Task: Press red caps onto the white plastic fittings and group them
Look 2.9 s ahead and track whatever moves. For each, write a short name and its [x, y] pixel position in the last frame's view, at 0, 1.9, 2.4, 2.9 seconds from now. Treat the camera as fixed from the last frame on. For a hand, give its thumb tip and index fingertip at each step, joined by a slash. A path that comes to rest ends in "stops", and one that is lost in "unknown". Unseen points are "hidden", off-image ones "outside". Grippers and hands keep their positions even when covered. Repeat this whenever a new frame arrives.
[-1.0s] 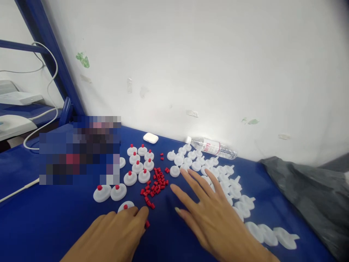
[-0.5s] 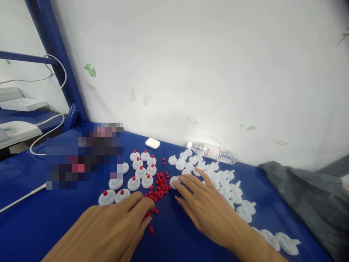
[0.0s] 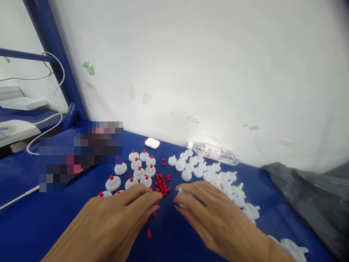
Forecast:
white plastic fitting: [181, 193] [182, 212] [191, 192] [192, 190]
small red cap: hidden [169, 208] [194, 188] hidden
right hand: [184, 205]/[175, 204] [186, 215]/[175, 222] [188, 210]/[186, 197] [188, 189]/[182, 177]

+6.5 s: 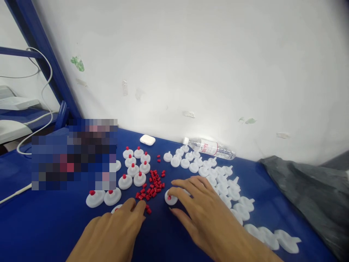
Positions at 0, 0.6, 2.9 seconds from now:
white plastic fitting: [194, 167] [193, 168] [182, 217]
small red cap: [169, 197] [172, 190] [172, 190]
right hand: [174, 203]/[168, 198] [196, 172]/[190, 166] [178, 225]/[177, 215]

